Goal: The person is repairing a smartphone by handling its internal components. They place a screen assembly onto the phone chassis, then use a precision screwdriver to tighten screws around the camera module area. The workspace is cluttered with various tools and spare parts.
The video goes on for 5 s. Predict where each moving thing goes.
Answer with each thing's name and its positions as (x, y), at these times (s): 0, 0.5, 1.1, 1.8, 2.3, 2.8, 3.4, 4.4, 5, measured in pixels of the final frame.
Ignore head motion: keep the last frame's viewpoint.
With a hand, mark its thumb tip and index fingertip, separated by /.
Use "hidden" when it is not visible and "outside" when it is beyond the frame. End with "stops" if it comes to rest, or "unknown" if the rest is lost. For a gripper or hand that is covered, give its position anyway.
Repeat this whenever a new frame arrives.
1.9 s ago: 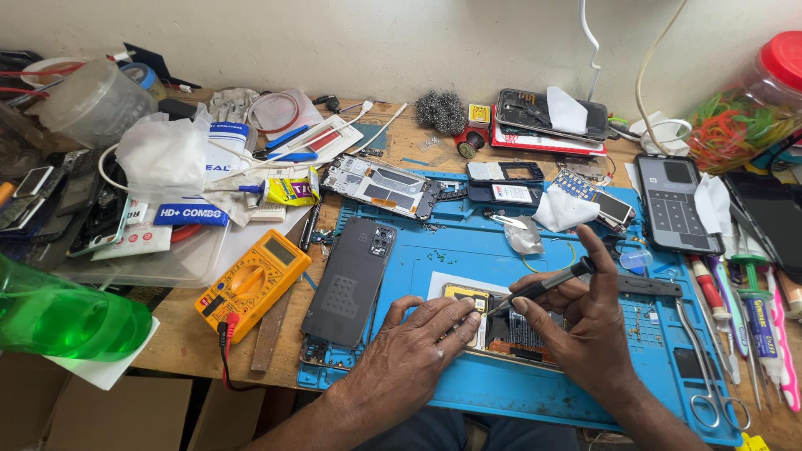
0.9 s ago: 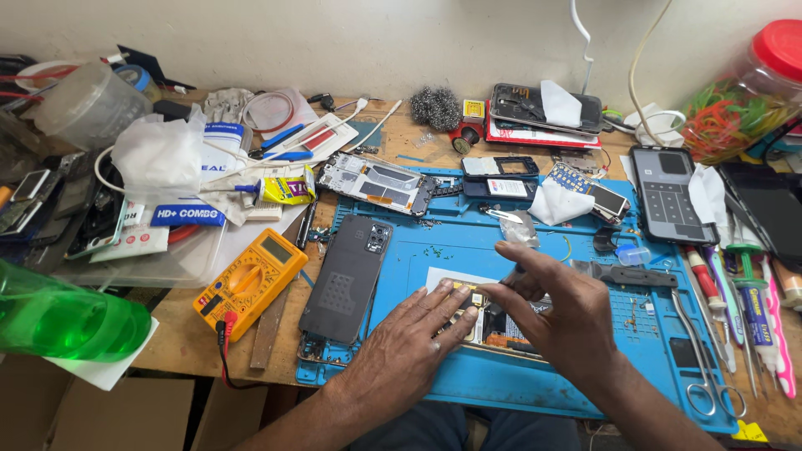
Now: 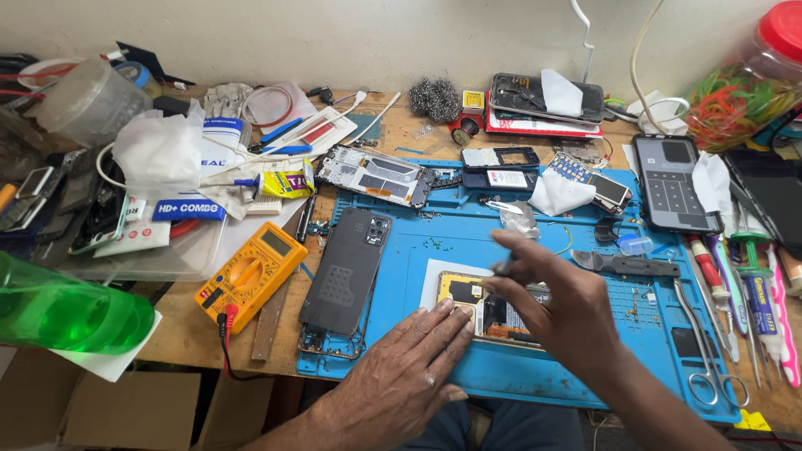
black and silver precision screwdriver: (503, 268) (498, 273) (489, 220) (515, 225) (521, 227) (526, 267) (511, 226) (518, 293) (518, 289)
left hand: (464, 396)/(466, 327) (474, 407)/(464, 331) (473, 409)/(463, 329) (435, 305)/(442, 279) (466, 268)/(468, 243) (428, 298)/(448, 285) (438, 356)/(442, 323) (419, 348)/(442, 328) (419, 351)/(442, 328)
right hand: (491, 291)/(500, 236) (492, 295)/(492, 242) (482, 230)/(503, 176) (509, 228)/(541, 176) (516, 228)/(552, 179) (518, 273)/(553, 213) (503, 233)/(534, 181) (512, 303)/(547, 243) (511, 299)/(545, 243)

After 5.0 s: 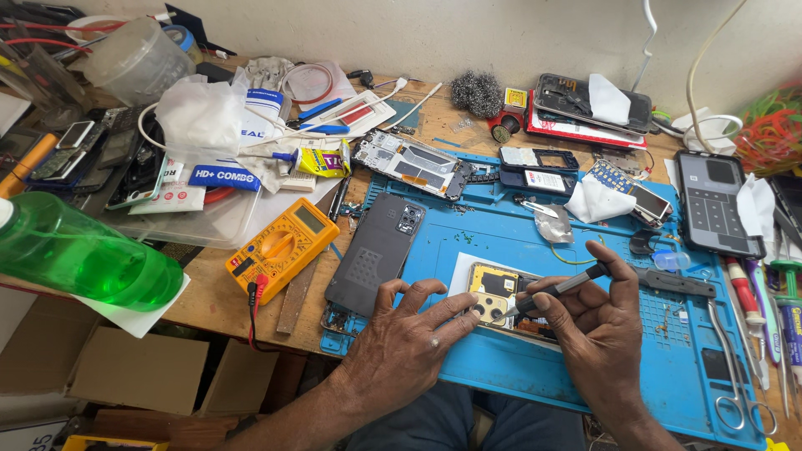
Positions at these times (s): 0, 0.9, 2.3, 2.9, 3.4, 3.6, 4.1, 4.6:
black and silver precision screwdriver: (554, 291) (556, 288) (518, 309) (507, 307) (524, 288) (516, 294) (560, 232) (542, 230)
left hand: (446, 340)/(471, 320) (464, 360)/(481, 326) (463, 356)/(481, 319) (451, 349)/(478, 316) (449, 349)/(478, 314) (449, 349)/(479, 314) (452, 359)/(477, 321) (460, 358)/(473, 318)
right hand: (546, 299)/(588, 247) (546, 299)/(590, 247) (512, 322)/(521, 278) (509, 314)/(511, 273) (507, 308)/(519, 253) (512, 314)/(517, 260) (556, 237)/(595, 185) (536, 238)/(567, 191)

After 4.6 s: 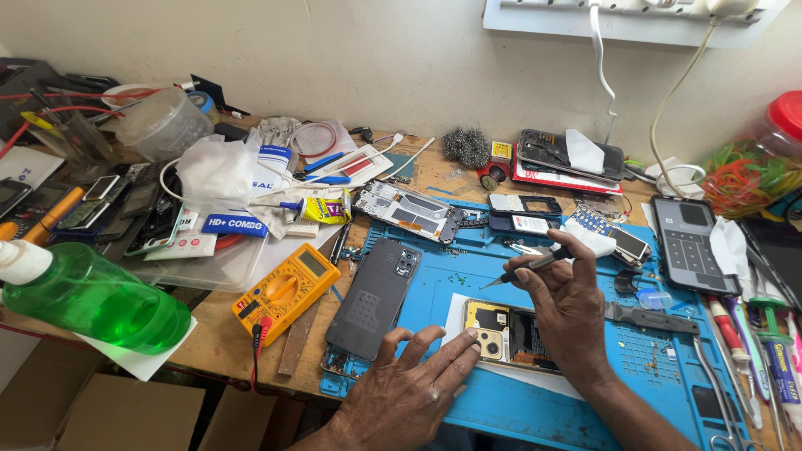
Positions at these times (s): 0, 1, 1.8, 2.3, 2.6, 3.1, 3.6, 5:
black and silver precision screwdriver: (528, 268) (571, 326) (567, 327) (567, 326) (565, 326) (569, 328) (570, 332) (539, 333)
left hand: (457, 392)/(468, 353) (469, 400)/(475, 346) (470, 400)/(476, 346) (469, 398)/(476, 346) (476, 408)/(493, 361) (487, 411)/(499, 362) (478, 382)/(489, 352) (477, 383)/(489, 350)
right hand: (523, 275)/(547, 233) (572, 325)/(604, 284) (570, 327)/(601, 285) (568, 327)/(600, 286) (566, 325)/(597, 285) (569, 327)/(604, 286) (566, 334)/(604, 293) (517, 343)/(524, 298)

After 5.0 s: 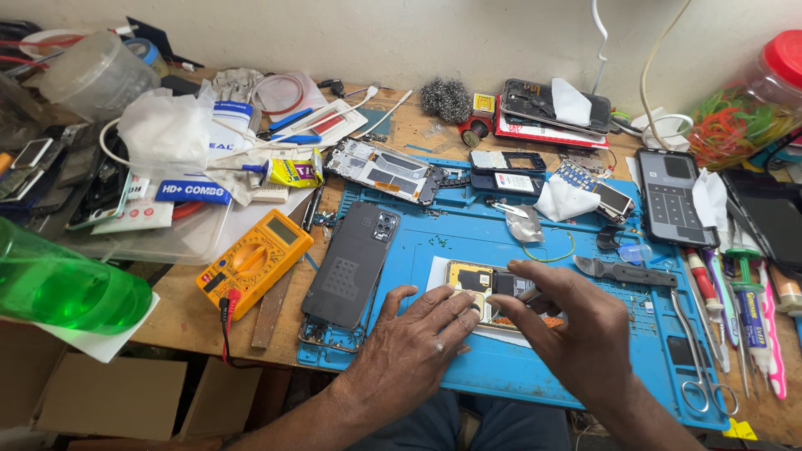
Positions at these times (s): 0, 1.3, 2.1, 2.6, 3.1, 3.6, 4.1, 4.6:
black and silver precision screwdriver: (526, 296) (578, 258) (501, 221) (504, 267) (501, 268) (505, 268) (501, 277) (457, 302)
left hand: (462, 348)/(473, 315) (491, 402)/(470, 319) (427, 336)/(428, 301) (425, 329)/(426, 305) (420, 336)/(430, 306) (418, 345)/(441, 314) (417, 342)/(433, 308) (441, 334)/(444, 265)
right hand: (503, 307)/(511, 260) (546, 270)/(586, 213) (493, 230)/(521, 173) (500, 270)/(528, 219) (496, 272)/(523, 221) (499, 274)/(530, 222) (496, 284)/(526, 231) (474, 317)/(462, 279)

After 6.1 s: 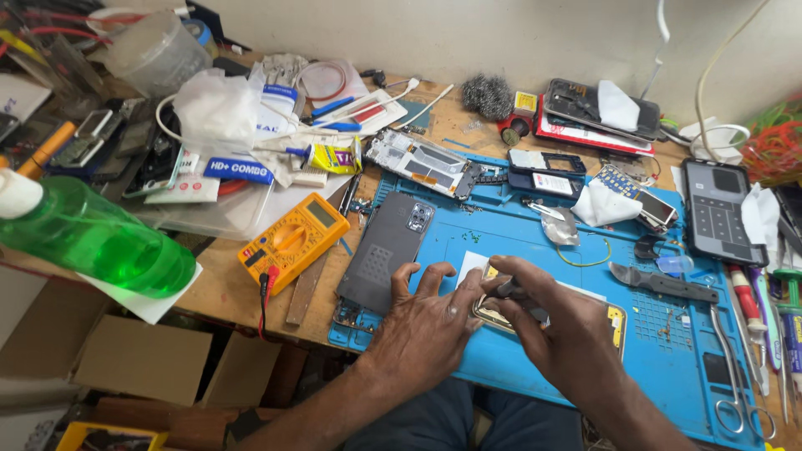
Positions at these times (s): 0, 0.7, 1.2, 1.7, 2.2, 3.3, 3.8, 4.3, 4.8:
black and silver precision screwdriver: (505, 289) (492, 205) (509, 207) (551, 247) (547, 249) (548, 248) (555, 247) (624, 250) (597, 281)
left hand: (475, 327)/(483, 280) (435, 300)/(436, 278) (441, 304)/(443, 282) (483, 333)/(481, 291) (481, 334)/(480, 291) (478, 334)/(478, 289) (476, 288)/(484, 275) (494, 275)/(491, 273) (483, 269)/(473, 268)
right hand: (500, 310)/(502, 264) (487, 215)/(509, 161) (503, 215)/(535, 160) (552, 251)/(586, 205) (548, 253)/(579, 206) (543, 253)/(576, 210) (557, 247)/(591, 205) (617, 249)/(674, 206) (577, 289)/(657, 239)

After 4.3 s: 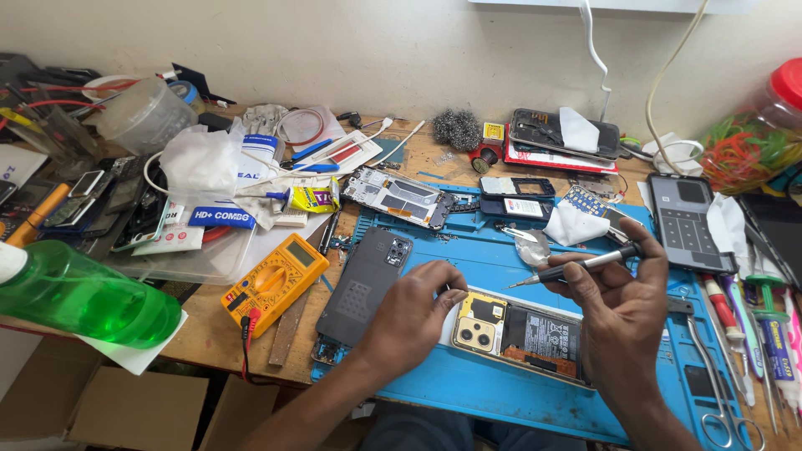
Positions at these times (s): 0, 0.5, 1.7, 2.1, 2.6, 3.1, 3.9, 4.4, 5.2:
black and silver precision screwdriver: (578, 266) (547, 299) (548, 291) (526, 296) (513, 294) (533, 285) (545, 283) (529, 283) (526, 280)
left hand: (462, 299)/(459, 297) (447, 294)/(439, 294) (453, 304)/(455, 298) (451, 339)/(461, 317) (461, 355)/(463, 320) (450, 356)/(458, 322) (478, 374)/(477, 327) (480, 381)/(478, 325) (485, 388)/(486, 331)
right hand: (570, 265)/(619, 220) (532, 308)/(595, 255) (532, 302)/(591, 247) (510, 308)/(549, 256) (501, 309)/(532, 254) (524, 291)/(568, 240) (535, 287)/(584, 237) (523, 281)/(564, 230) (519, 283)/(556, 231)

